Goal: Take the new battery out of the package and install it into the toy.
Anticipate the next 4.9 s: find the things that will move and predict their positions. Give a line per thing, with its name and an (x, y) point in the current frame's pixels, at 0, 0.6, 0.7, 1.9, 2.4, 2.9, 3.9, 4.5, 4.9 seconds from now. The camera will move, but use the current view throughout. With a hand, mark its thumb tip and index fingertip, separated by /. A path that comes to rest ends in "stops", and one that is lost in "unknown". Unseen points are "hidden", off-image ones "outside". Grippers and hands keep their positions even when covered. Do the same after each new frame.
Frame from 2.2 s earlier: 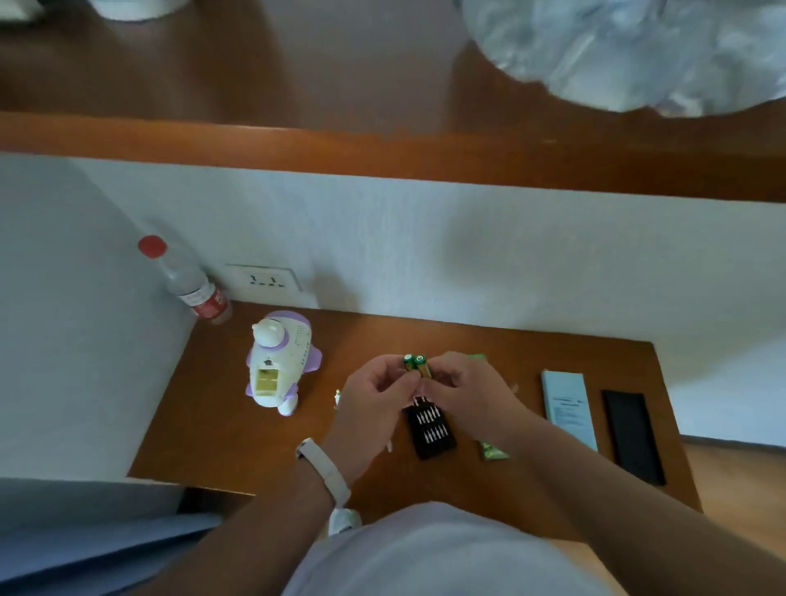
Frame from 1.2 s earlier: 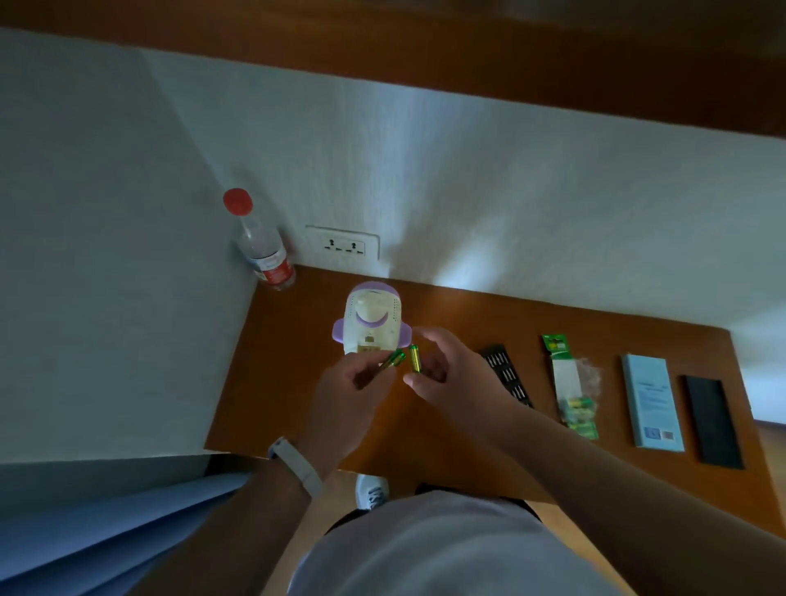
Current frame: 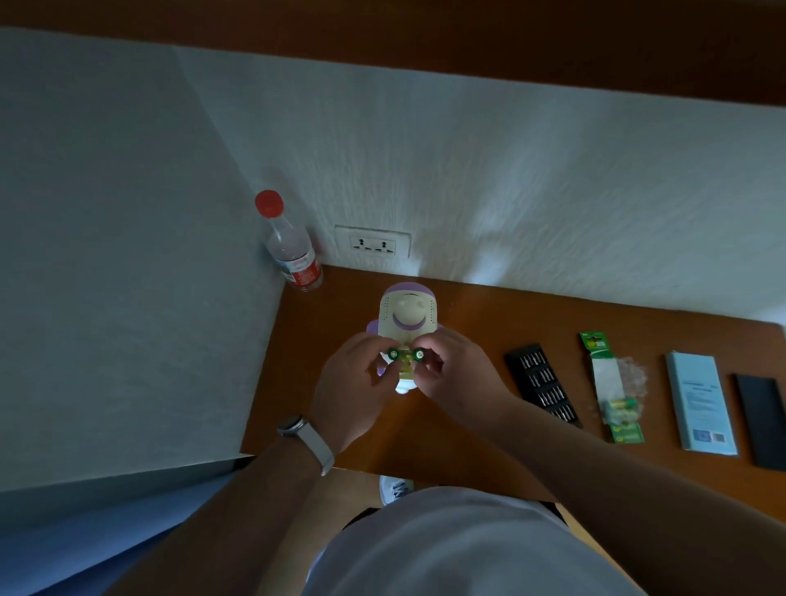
left hand: (395, 365)/(397, 348) (402, 361)/(406, 341) (398, 365)/(401, 345) (471, 390)/(470, 352) (594, 432)/(586, 387) (649, 460)/(646, 421) (606, 465)/(614, 421) (597, 468)/(603, 429) (602, 475)/(605, 430)
right hand: (413, 363)/(408, 350) (408, 364)/(403, 351) (410, 364)/(404, 351) (500, 391)/(497, 362) (632, 437)/(618, 408) (704, 450)/(677, 420) (629, 407)/(614, 391) (621, 407)/(612, 396) (621, 405)/(611, 397)

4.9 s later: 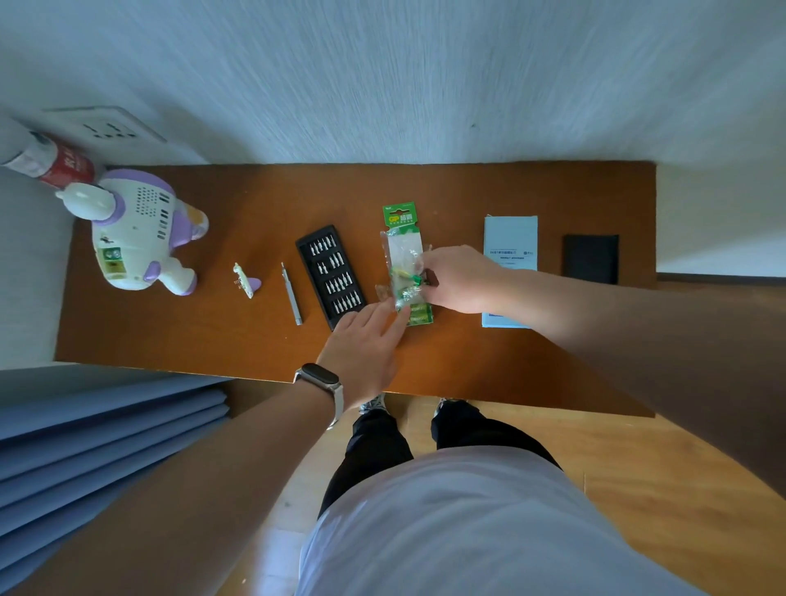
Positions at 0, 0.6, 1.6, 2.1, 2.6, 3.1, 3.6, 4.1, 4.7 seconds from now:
green AA battery: hidden hidden hidden hidden hidden (411, 281) (434, 280) (441, 264) (345, 257)
green AA battery: hidden hidden hidden hidden hidden (415, 274) (435, 271) (449, 254) (347, 249)
left hand: (384, 358)/(397, 313) (389, 355)/(399, 311) (393, 330)/(398, 311) (393, 330)/(399, 311) (390, 329)/(399, 310) (390, 332)/(398, 310) (394, 334)/(400, 310) (440, 270)/(438, 244) (333, 254)/(337, 249)
right hand: (414, 284)/(415, 277) (418, 284)/(423, 284) (419, 283)/(418, 277) (417, 287)/(426, 273) (418, 282)/(423, 270) (419, 280)/(425, 272) (440, 274)/(461, 280) (452, 265)/(461, 267) (347, 267)/(359, 270)

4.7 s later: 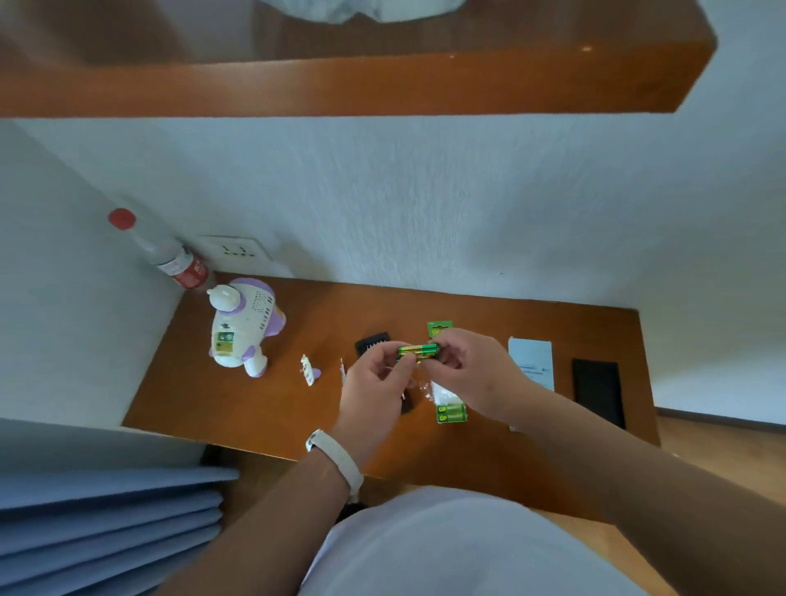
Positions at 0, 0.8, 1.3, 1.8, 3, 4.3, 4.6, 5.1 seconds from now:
green AA battery: (418, 355) (222, 362) (189, 375) (187, 346) (205, 345) (224, 346) stops
green AA battery: (420, 349) (217, 351) (200, 355) (216, 346) (231, 347) stops
left hand: (409, 352)/(413, 349) (203, 354)/(197, 349) (181, 356)/(178, 353) (189, 348)/(185, 337) (209, 348)/(206, 335) (223, 352)/(225, 335) (225, 353)/(225, 336) (218, 330)/(211, 312)
right hand: (419, 362)/(427, 365) (214, 355)/(219, 357) (205, 361)/(199, 357) (216, 354)/(215, 346) (225, 353)/(233, 348) (226, 354)/(231, 342) (228, 355)/(233, 344) (238, 332)/(251, 318)

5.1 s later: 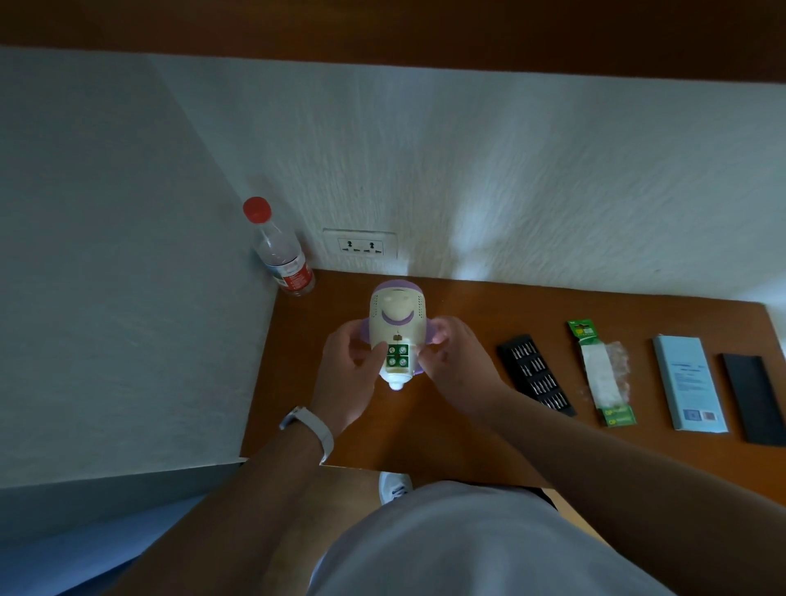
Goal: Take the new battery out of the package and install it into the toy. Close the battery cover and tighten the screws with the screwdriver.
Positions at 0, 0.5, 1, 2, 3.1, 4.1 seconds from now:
white and purple toy: (398, 328) (398, 330) (413, 337) stops
green AA battery: (393, 350) (395, 349) (415, 356) (416, 364) stops
green AA battery: (403, 350) (405, 348) (426, 355) (427, 362) stops
green AA battery: (392, 361) (394, 360) (416, 368) (416, 375) stops
green AA battery: (403, 361) (405, 360) (427, 367) (428, 374) stops
silver screwdriver: hidden hidden hidden (491, 381) (513, 410) (505, 401)
left hand: (383, 342)/(369, 322) (395, 335)/(376, 309) (416, 343)/(395, 325) (405, 345)/(393, 329) (481, 418)/(476, 416) (470, 379)/(466, 390)
right hand: (415, 345)/(421, 327) (412, 338)/(420, 320) (431, 343)/(434, 323) (481, 388)/(492, 387) (505, 406)/(514, 412) (499, 405)/(513, 408)

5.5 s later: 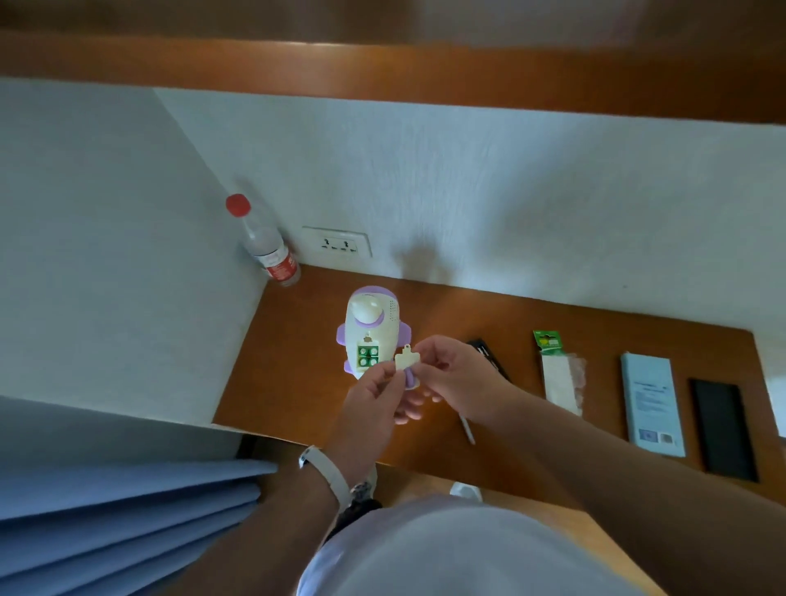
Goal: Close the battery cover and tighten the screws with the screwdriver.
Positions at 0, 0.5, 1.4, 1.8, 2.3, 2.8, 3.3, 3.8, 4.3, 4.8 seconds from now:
white and purple battery cover: (407, 364) (361, 340) (362, 352) (362, 355) (362, 356) (367, 357) stops
left hand: (403, 367)/(412, 374) (355, 343)/(367, 346) (353, 349)/(353, 341) (356, 344)/(352, 346) (354, 338)/(346, 329) (361, 340)/(350, 311) (364, 343)/(350, 313) (369, 340)/(352, 315) (365, 338)/(352, 314) (357, 347)/(349, 317)
right hand: (405, 363)/(407, 363) (369, 343)/(366, 342) (368, 349)/(369, 351) (364, 350)/(374, 345) (361, 341)/(386, 324) (365, 342)/(392, 309) (370, 341)/(396, 313) (371, 340)/(395, 314) (370, 340)/(394, 314) (374, 344)/(389, 317)

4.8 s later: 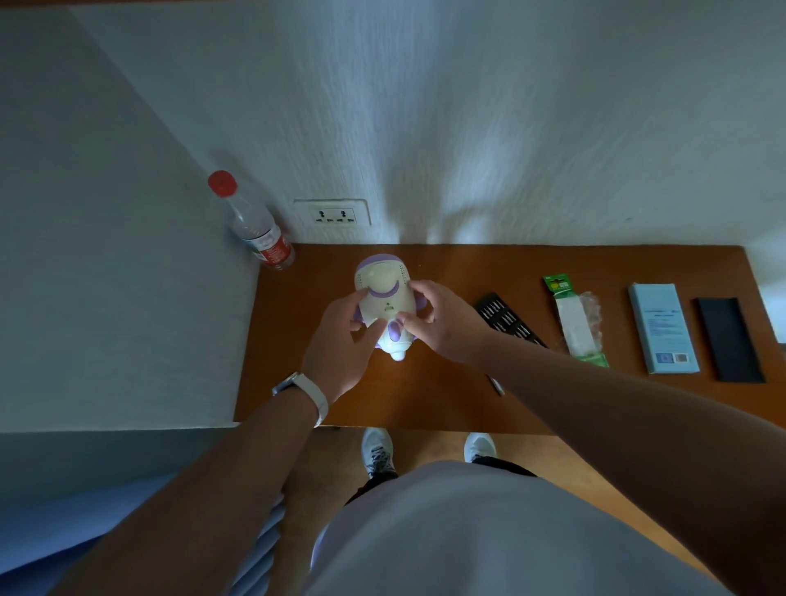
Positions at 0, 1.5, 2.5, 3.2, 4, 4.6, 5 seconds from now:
silver screwdriver: (497, 386) (492, 360) (509, 346) (515, 308) (512, 287) (515, 297) (516, 307)
left hand: (380, 319)/(365, 289) (468, 364)/(467, 355) (490, 337)/(501, 345) (478, 304)/(477, 309) (452, 299)/(452, 297) (454, 307)/(455, 305) (456, 315)/(457, 312)
right hand: (399, 312)/(407, 283) (494, 375)/(500, 376) (512, 368)/(521, 369) (525, 324)/(530, 329) (521, 288)/(514, 291) (524, 299)/(517, 300) (524, 306)/(519, 311)

